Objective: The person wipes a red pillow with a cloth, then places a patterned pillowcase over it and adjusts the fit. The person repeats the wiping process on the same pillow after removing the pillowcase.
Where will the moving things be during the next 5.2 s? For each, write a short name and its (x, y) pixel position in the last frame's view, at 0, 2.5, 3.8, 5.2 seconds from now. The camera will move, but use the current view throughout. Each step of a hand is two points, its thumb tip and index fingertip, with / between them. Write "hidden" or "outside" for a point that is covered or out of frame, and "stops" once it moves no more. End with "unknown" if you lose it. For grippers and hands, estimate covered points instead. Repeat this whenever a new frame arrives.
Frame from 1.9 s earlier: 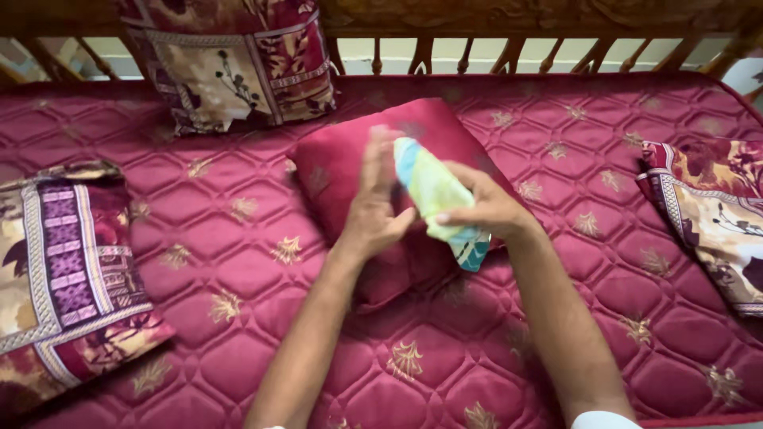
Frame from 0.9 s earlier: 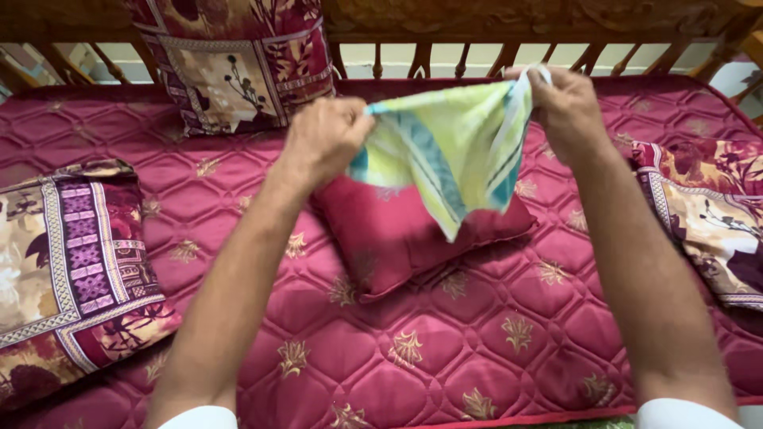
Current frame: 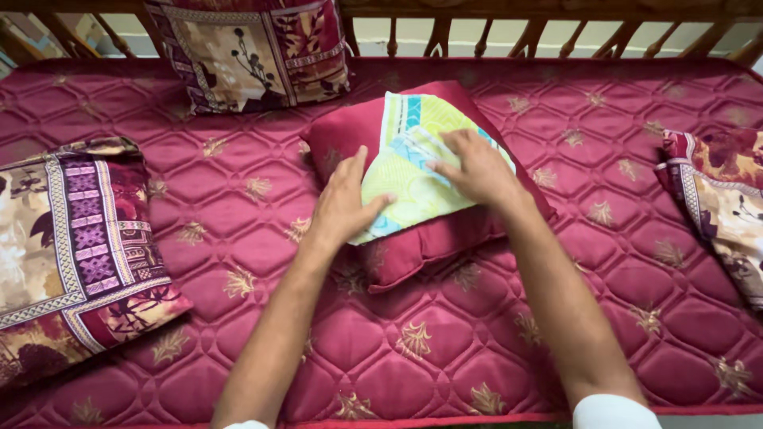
yellow and teal cloth: (427, 167) (402, 115) (417, 183) (432, 196)
left hand: (388, 197)/(365, 153) (330, 20)/(333, 17) (361, 238)/(374, 226) (366, 201)/(348, 151)
right hand: (429, 165)/(440, 135) (505, 20)/(497, 26) (483, 217)/(476, 190) (405, 211)/(393, 187)

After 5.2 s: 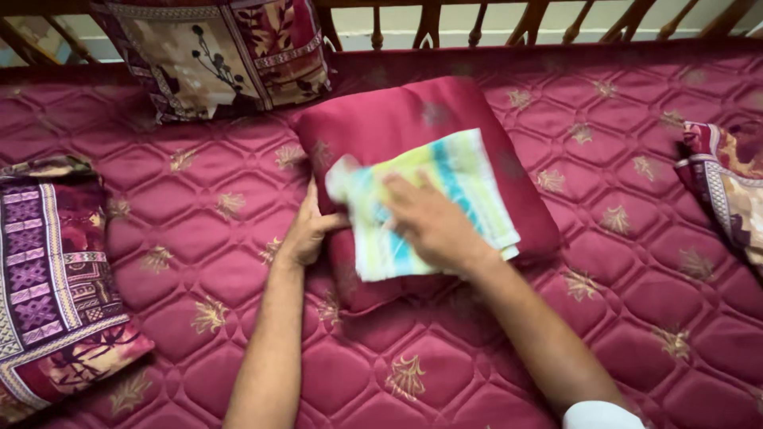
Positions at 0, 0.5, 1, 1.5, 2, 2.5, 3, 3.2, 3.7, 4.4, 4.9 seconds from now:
yellow and teal cloth: (427, 209) (495, 174) (478, 161) (411, 206) (388, 218) (428, 188) (444, 173) (392, 205) (386, 210) (357, 168) (413, 99)
red pillow: (423, 191) (423, 170) (418, 156) (423, 208) (420, 186) (409, 161) (402, 152) (378, 148) (395, 174) (399, 178) (402, 181)
left hand: (351, 216)/(332, 158) (353, 202)/(321, 155) (401, 224)/(334, 188) (315, 176)/(279, 185) (340, 171)/(327, 157) (299, 170)/(312, 146) (288, 184)/(322, 164) (304, 180)/(298, 168) (327, 182)/(327, 160) (334, 187)/(326, 150) (338, 185)/(303, 147)
right hand: (397, 226)/(382, 199) (465, 176)/(457, 154) (490, 151)/(491, 128) (421, 200)/(399, 172) (394, 239)/(370, 213) (458, 183)/(435, 154) (474, 170)/(464, 143) (419, 209)/(394, 188) (430, 205)/(401, 182) (360, 173)/(322, 149) (473, 108)/(453, 82)

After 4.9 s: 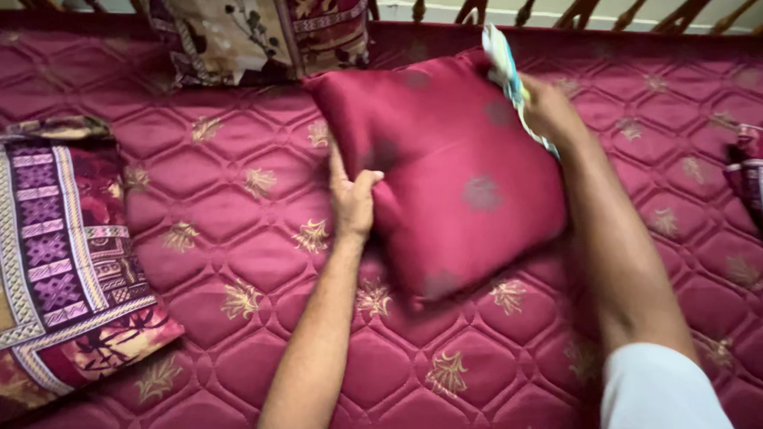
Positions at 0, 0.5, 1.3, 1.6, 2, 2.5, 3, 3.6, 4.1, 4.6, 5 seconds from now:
yellow and teal cloth: (510, 81) outside outside stops
red pillow: (444, 173) (467, 221) (524, 282) stops
patterned pillowcase: (748, 169) (748, 169) (748, 68) (585, 56) (523, 130) (575, 85) (524, 140) (525, 140) (527, 202) outside (466, 65)
left hand: (375, 172)/(340, 128) (358, 196)/(357, 147) (399, 206)/(337, 141) (576, 209)/(522, 66) (494, 200)/(484, 156) (446, 79)/(457, 82) (383, 91)/(361, 74) (531, 212)/(518, 204) (419, 230)/(411, 219) outside (359, 127)/(364, 119)
right hand: (523, 98)/(503, 67) outside/(739, 259) outside outside (627, 170)/(578, 159) (686, 72)/(689, 78) (508, 236)/(493, 220) (583, 210)/(574, 156) (659, 233)/(652, 219) outside (555, 147)/(547, 132)

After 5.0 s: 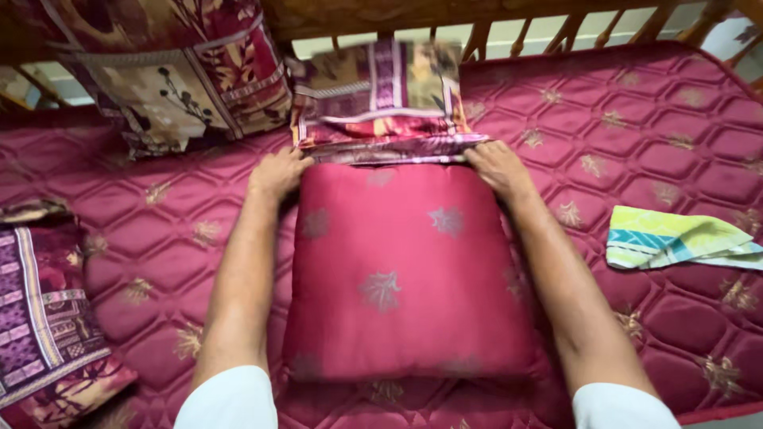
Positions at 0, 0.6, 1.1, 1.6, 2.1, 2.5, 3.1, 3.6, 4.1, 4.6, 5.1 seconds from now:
red pillow: (405, 269) (405, 269) (428, 314) (428, 267) (422, 262) (422, 268) (405, 270) (403, 277) (419, 274) (413, 274) (409, 248)
patterned pillowcase: (381, 105) (391, 135) (395, 138) (401, 133) (401, 128) (400, 126) (385, 123) (383, 131) (377, 131) (382, 137) (383, 132)
left hand: (303, 169)/(307, 161) (290, 184)/(310, 168) (436, 201)/(424, 201) (417, 157)/(409, 155) (412, 164)/(401, 162) (351, 147)/(347, 138) (284, 136)/(281, 125) (272, 169)/(263, 157) (283, 173)/(273, 177) (295, 173)/(286, 169) (316, 181)/(316, 164)
right hand: (476, 160)/(467, 149) (504, 184)/(487, 167) (479, 173)/(479, 164) (503, 148)/(498, 147) (488, 156)/(489, 144) (486, 144)/(485, 139) (470, 155)/(470, 152) (457, 163)/(456, 159) (445, 168)/(447, 153) (312, 212)/(330, 182) (362, 149)/(362, 149)

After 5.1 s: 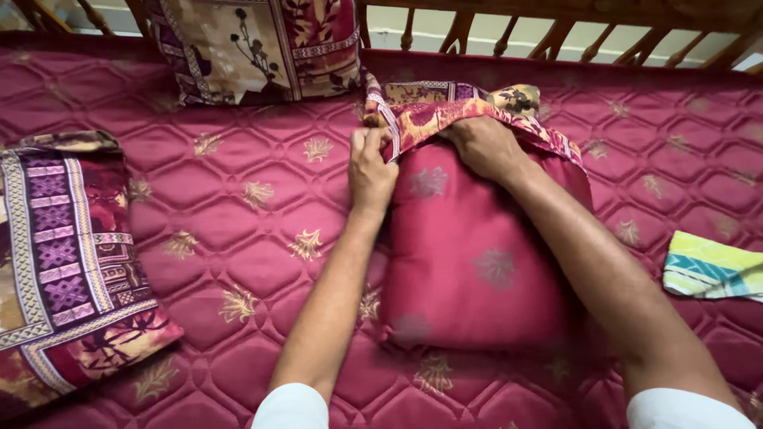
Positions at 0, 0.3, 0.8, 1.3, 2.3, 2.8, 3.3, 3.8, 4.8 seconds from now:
red pillow: (483, 238) (480, 219) (473, 221) (506, 219) (512, 224) (496, 197) (479, 186) (480, 197) (480, 163)
patterned pillowcase: (465, 114) (474, 103) (467, 116) (460, 120) (505, 119) (509, 114) (469, 110) (466, 123) (475, 109)
left hand: (379, 156)/(384, 138) (396, 151)/(396, 141) (372, 166)/(380, 152) (547, 194)/(540, 156) (557, 113)/(546, 120) (529, 83)/(521, 101) (368, 161)/(353, 144) (369, 155)/(374, 150) (408, 185)/(383, 163)
right hand: (443, 129)/(439, 129) (454, 116)/(447, 112) (471, 156)/(472, 143) (569, 157)/(567, 146) (594, 153)/(589, 147) (568, 219)/(562, 182) (535, 206)/(529, 171) (410, 260)/(408, 164) (444, 212)/(461, 153)

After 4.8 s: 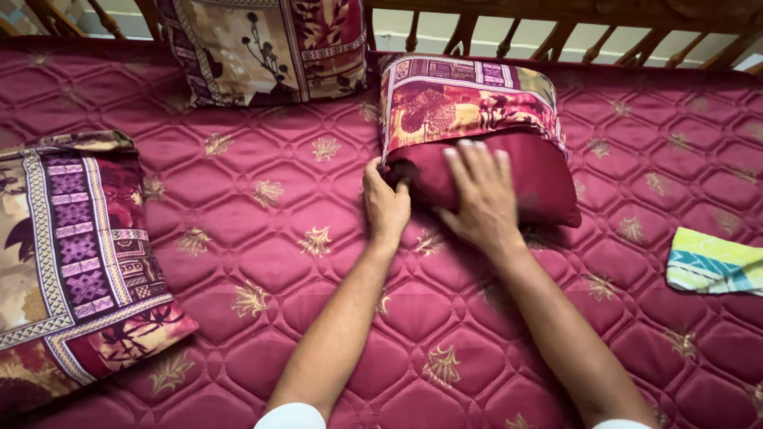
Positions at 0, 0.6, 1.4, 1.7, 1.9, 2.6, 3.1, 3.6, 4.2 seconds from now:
red pillow: (475, 157) (472, 148) (476, 137) (492, 119) (481, 133) (484, 135) (494, 130) (483, 146) (480, 142)
patterned pillowcase: (471, 105) (465, 92) (454, 81) (450, 73) (448, 82) (455, 85) (466, 89) (468, 105) (469, 106)
left hand: (405, 181)/(379, 159) (402, 170)/(387, 167) (387, 156)/(396, 170) (399, 173)/(397, 178) (409, 185)/(396, 185) (557, 189)/(579, 150) (520, 147)/(537, 117) (496, 221)/(485, 206) (425, 203)/(387, 192)
right hand: (440, 207)/(456, 148) (478, 182)/(464, 153) (419, 197)/(434, 167) (440, 198)/(448, 164) (440, 204)/(444, 170) (474, 197)/(476, 173) (540, 204)/(547, 183) (544, 189)/(544, 179) (530, 198)/(545, 187)

